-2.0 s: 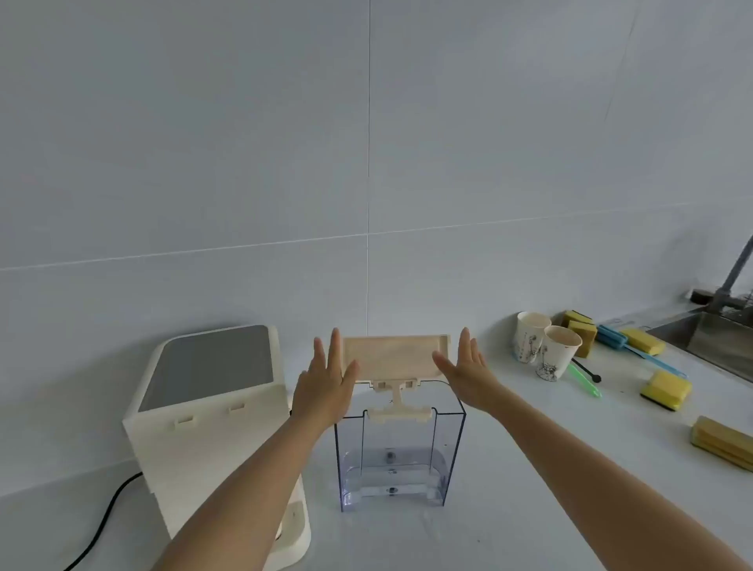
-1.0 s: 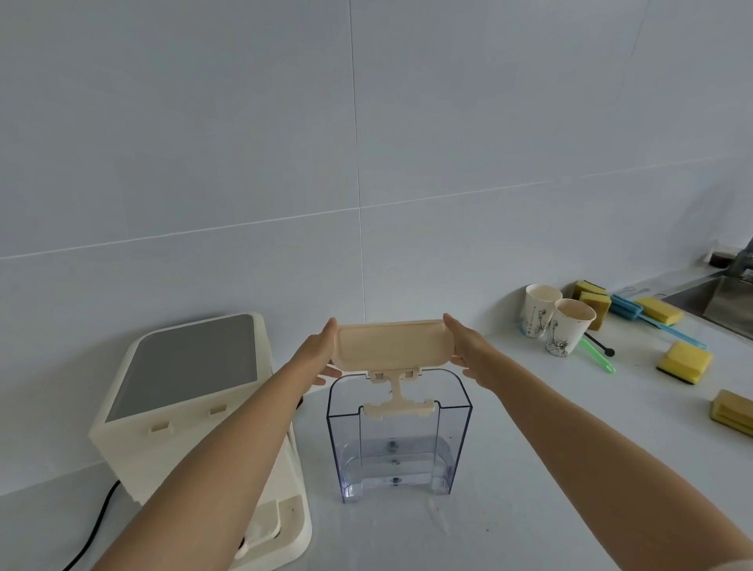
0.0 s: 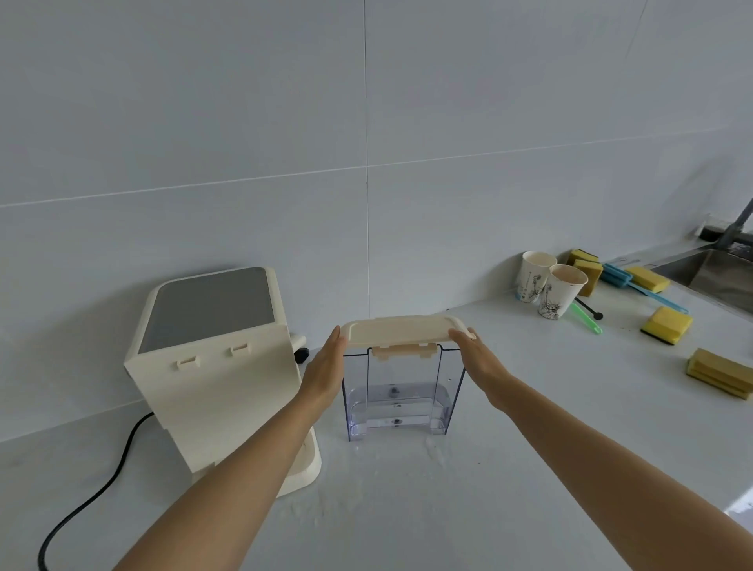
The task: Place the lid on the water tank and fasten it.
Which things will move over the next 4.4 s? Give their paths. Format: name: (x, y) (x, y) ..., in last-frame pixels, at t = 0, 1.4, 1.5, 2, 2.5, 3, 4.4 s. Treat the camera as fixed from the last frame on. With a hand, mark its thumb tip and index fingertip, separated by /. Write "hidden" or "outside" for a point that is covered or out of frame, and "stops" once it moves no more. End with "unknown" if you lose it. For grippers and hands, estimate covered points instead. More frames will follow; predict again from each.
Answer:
cream water tank lid: (405, 330) (399, 333) (399, 333) (394, 344) (398, 347) stops
clear plastic water tank: (400, 390) (400, 390) (400, 389) (396, 400) (392, 420) (394, 421) (404, 402)
left hand: (345, 331)/(340, 321) (368, 339)/(348, 367) (368, 334)/(345, 360) (378, 326)/(379, 335) (392, 331)/(398, 318) (422, 356)/(376, 322) (372, 377)/(359, 324)
right hand: (450, 328)/(464, 322) (433, 323)/(438, 326) (433, 324)/(438, 329) (417, 356)/(439, 363) (388, 374)/(410, 385) (401, 306)/(408, 293) (423, 340)/(434, 322)

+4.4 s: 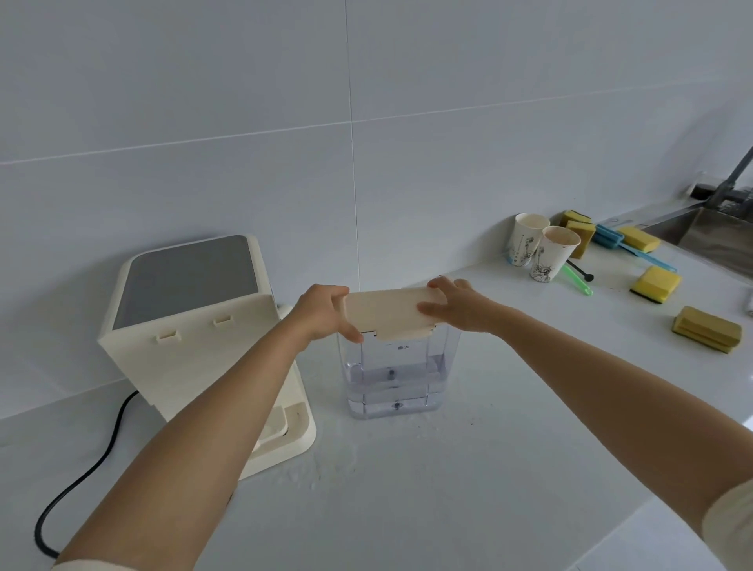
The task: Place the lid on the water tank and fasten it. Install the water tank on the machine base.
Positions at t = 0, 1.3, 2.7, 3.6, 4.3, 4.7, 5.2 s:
cream water tank lid: (393, 312) (400, 310) (184, 275) (189, 308) (204, 329) stops
clear plastic water tank: (397, 369) (395, 368) (195, 369) (200, 391) (211, 404) (215, 407) (215, 411)
left hand: (363, 344)/(348, 291) (373, 362)/(350, 322) (150, 377)/(132, 321) (153, 404)/(148, 353) (170, 417)/(157, 364) (171, 420)/(160, 367) (172, 418)/(155, 371)
right hand: (415, 305)/(426, 287) (426, 368)/(435, 322) (237, 342)/(241, 289) (236, 371)/(242, 320) (245, 387)/(250, 333) (248, 390)/(253, 334) (246, 394)/(257, 337)

